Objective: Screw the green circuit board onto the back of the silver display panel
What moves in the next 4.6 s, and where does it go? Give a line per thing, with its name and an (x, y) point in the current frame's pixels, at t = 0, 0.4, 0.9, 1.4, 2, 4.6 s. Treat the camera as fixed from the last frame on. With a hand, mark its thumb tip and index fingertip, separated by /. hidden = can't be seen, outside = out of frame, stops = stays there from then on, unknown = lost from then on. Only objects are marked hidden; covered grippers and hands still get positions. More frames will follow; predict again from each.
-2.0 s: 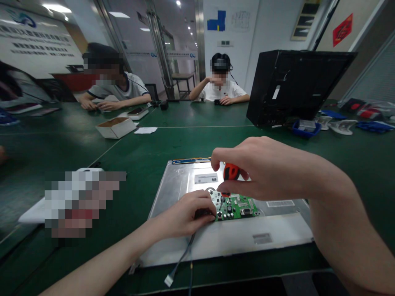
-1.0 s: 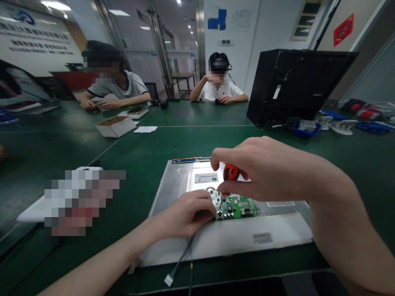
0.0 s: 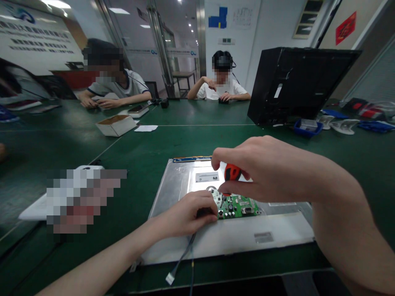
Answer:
red and black screwdriver: (231, 177) (229, 180) (221, 189) (218, 189) stops
right hand: (225, 186)/(219, 176) (223, 189)/(220, 180) (215, 199)/(217, 194) (212, 198)/(215, 194) stops

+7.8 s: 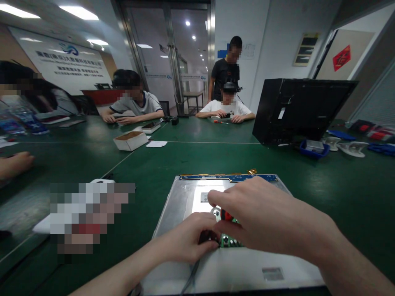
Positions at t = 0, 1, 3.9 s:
right hand: (221, 222)/(222, 218) (222, 224)/(225, 221) (225, 231)/(224, 226)

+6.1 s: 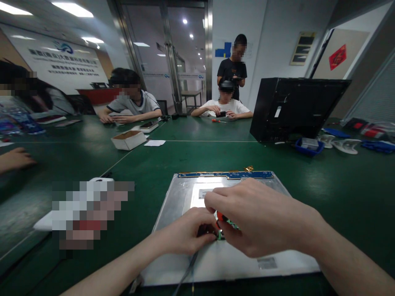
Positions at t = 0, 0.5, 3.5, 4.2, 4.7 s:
right hand: (225, 228)/(223, 224) (223, 225)/(221, 218) (216, 220)/(219, 219) (214, 217)/(222, 212) (219, 218)/(217, 214)

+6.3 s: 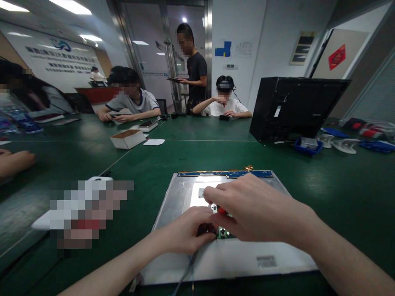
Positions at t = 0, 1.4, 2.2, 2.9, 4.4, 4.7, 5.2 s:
red and black screwdriver: (222, 210) (219, 219) (221, 209) (219, 219) (221, 213) (222, 209) (222, 214)
right hand: (217, 217)/(218, 214) (222, 228)/(217, 224) (212, 211)/(222, 212) (217, 229)/(217, 226) (222, 222)/(218, 217) (215, 215)/(224, 215) (222, 222)/(219, 218)

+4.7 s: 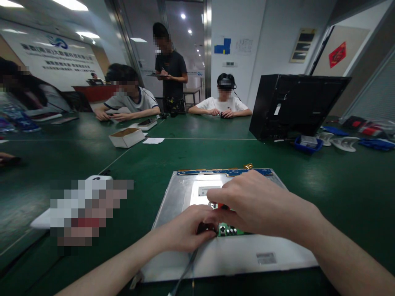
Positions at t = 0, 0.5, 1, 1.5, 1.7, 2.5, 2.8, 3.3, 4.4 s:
red and black screwdriver: (222, 206) (221, 212) (222, 209) (223, 212) (222, 213) (222, 209) (220, 210) (219, 214) (223, 208)
right hand: (214, 213)/(223, 213) (222, 220)/(219, 216) (216, 213)/(223, 215) (217, 226)/(221, 218) (218, 218)/(220, 217) (219, 215)/(217, 212) (214, 220)/(214, 211) (222, 225)/(215, 218) (217, 215)/(224, 215)

